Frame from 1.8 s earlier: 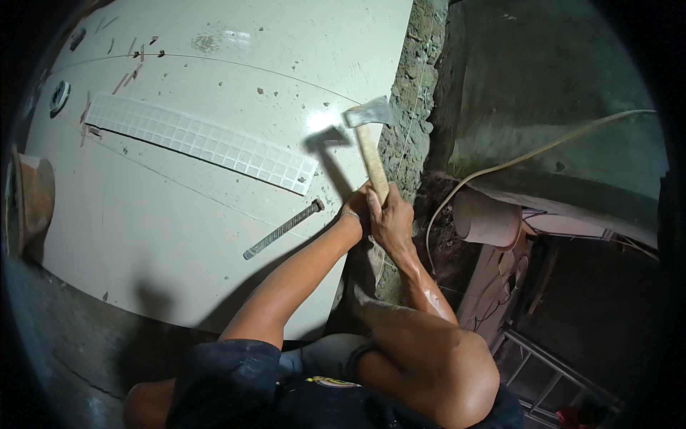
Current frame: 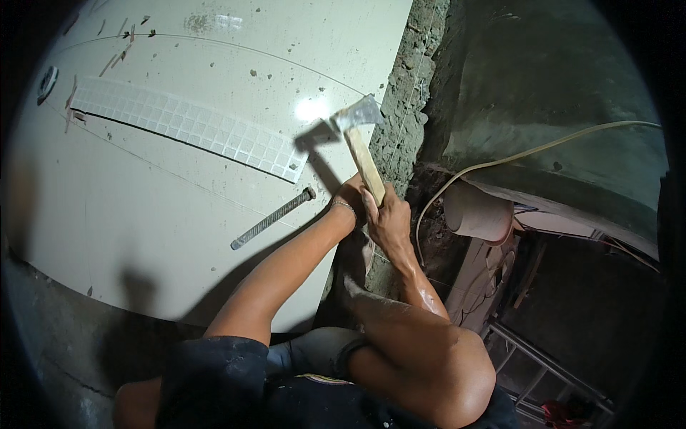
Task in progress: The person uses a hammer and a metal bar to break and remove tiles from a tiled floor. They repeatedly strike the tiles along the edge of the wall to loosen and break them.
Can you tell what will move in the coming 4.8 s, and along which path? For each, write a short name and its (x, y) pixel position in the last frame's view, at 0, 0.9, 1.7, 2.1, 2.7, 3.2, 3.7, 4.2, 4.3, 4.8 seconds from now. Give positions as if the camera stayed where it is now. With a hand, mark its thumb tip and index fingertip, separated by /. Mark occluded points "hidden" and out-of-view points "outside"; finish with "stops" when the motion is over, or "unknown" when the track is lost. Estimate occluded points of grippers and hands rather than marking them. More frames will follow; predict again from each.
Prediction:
hatchet-style hammer with wooden handle: (361, 152) (384, 158) (388, 184) (383, 192) (362, 185) (375, 193) (433, 126) (391, 77) (375, 58) (388, 60)
left hand: (372, 202)/(376, 189) (367, 207)/(372, 194) (368, 200)/(377, 187) (390, 166)/(387, 156) (366, 148)/(360, 142) (377, 162)/(365, 158) (373, 197)/(390, 185) (360, 185)/(366, 168) (368, 182)/(375, 164) (369, 175)/(378, 156)
right hand: (366, 197)/(380, 197) (387, 190)/(391, 202) (381, 218)/(389, 221) (371, 224)/(384, 222) (354, 233)/(362, 226) (365, 233)/(374, 229) (414, 162)/(418, 165) (389, 118)/(392, 129) (375, 113)/(380, 122) (378, 100)/(371, 117)

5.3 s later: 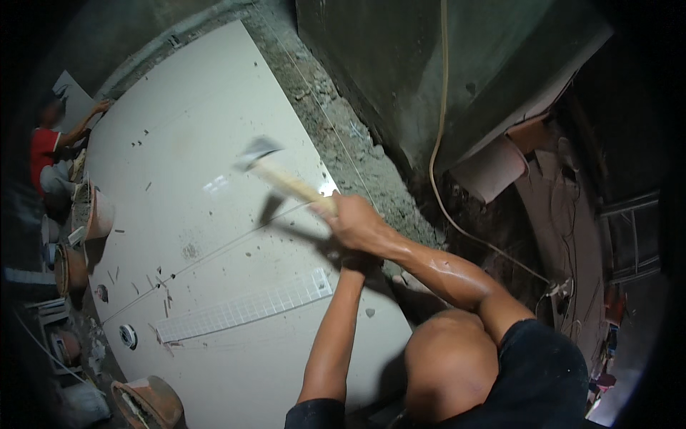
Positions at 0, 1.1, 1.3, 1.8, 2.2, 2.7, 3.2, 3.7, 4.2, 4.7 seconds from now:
hatchet-style hammer with wooden handle: (284, 180) (262, 249) (376, 161) (375, 164) (385, 164) (384, 162) (382, 161) (382, 161) (370, 161) (358, 159)
left hand: (383, 236)/(380, 216) (359, 242)/(364, 222) (379, 246)/(383, 226) (381, 243)/(381, 224) (379, 246)/(380, 228) (379, 245)/(381, 227) (379, 244)/(383, 229) (377, 245)/(383, 229) (379, 244)/(380, 227) (379, 240)/(382, 221)
right hand: (320, 215)/(338, 216) (322, 231)/(332, 211) (375, 176)/(386, 193) (369, 178)/(380, 195) (371, 184)/(382, 194) (375, 176)/(386, 191) (376, 173)/(388, 189) (378, 173)/(390, 195) (368, 180)/(382, 200) (360, 184)/(372, 196)

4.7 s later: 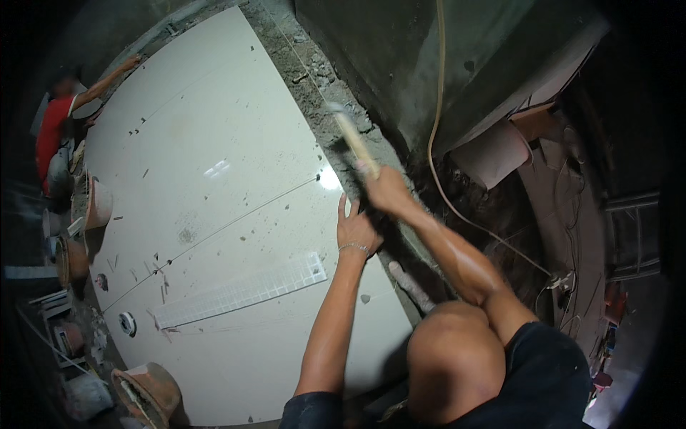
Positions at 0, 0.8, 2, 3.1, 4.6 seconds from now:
hatchet-style hammer with wooden handle: (355, 142) (387, 147) (366, 245) (398, 150) (366, 142)
left hand: (377, 224)/(380, 205) (377, 229)/(385, 210) (354, 247)/(361, 239) (405, 223)/(405, 213) (382, 236)/(383, 216)
right hand: (356, 167)/(370, 179) (389, 168)/(402, 174) (416, 272)/(422, 256) (411, 191)/(415, 195) (371, 172)/(383, 182)

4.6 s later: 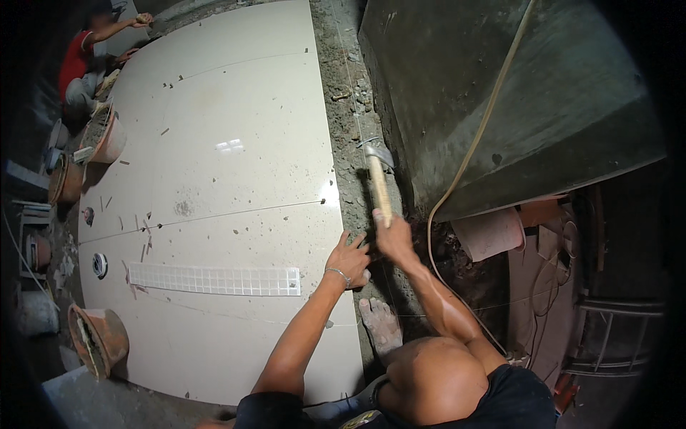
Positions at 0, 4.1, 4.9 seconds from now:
hatchet-style hammer with wooden handle: (378, 182) (308, 252) (382, 203)
right hand: (373, 212)/(380, 224) (353, 254)/(367, 243) (381, 233)/(392, 242)

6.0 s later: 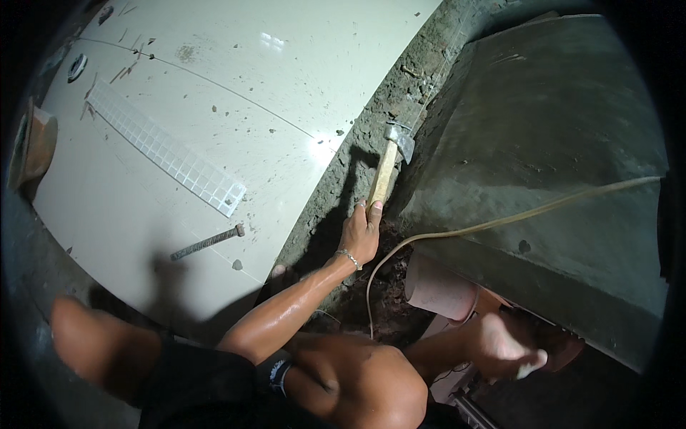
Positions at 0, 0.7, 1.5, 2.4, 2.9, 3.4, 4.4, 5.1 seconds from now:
hatchet-style hammer with wooden handle: (386, 166) (333, 153) (367, 151) (385, 167) (388, 164) (382, 159) (360, 144) (388, 186)
left hand: (377, 203)/(364, 204) (360, 202)/(354, 203) (365, 199)/(364, 212) (378, 205)/(369, 214) (379, 209)/(369, 216) (374, 204)/(364, 212) (366, 199)/(359, 214) (381, 215)/(369, 224)
right hand: (534, 343)/(554, 335) (551, 317)/(567, 323) (556, 312)/(567, 322) (556, 311)/(569, 323) (554, 308)/(568, 324) (554, 304)/(568, 323) (551, 299)/(567, 324) (551, 298)/(569, 330)

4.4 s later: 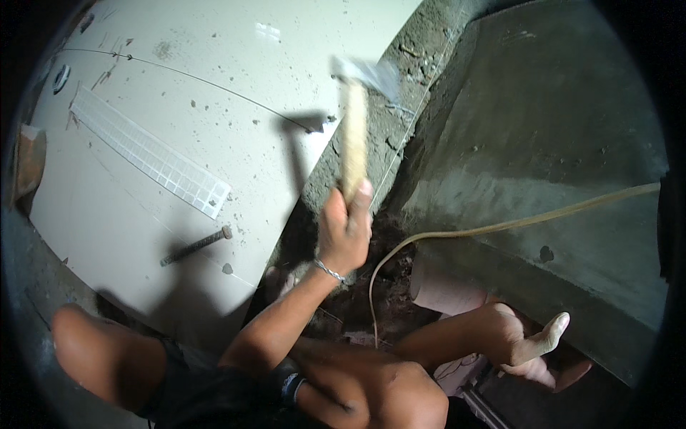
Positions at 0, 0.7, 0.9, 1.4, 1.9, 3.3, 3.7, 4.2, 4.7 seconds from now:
hatchet-style hammer with wooden handle: (355, 131) (388, 177) (372, 161) (378, 158) (369, 147) (391, 174) (395, 189) (390, 193) (384, 195)
left hand: (363, 193)/(357, 209) (382, 209)/(369, 218) (367, 206)/(359, 218) (373, 204)/(361, 222) (370, 201)/(359, 218) (384, 209)/(365, 217) (386, 217)/(370, 228) (383, 221)/(369, 233) (390, 225)/(375, 236)
right hand: (572, 317)/(585, 342) (572, 316)/(587, 350) (573, 314)/(588, 349) (577, 314)/(588, 339) (574, 313)/(588, 336) (573, 308)/(582, 322) (570, 316)/(582, 333) (573, 308)/(587, 331) (576, 311)/(590, 336)

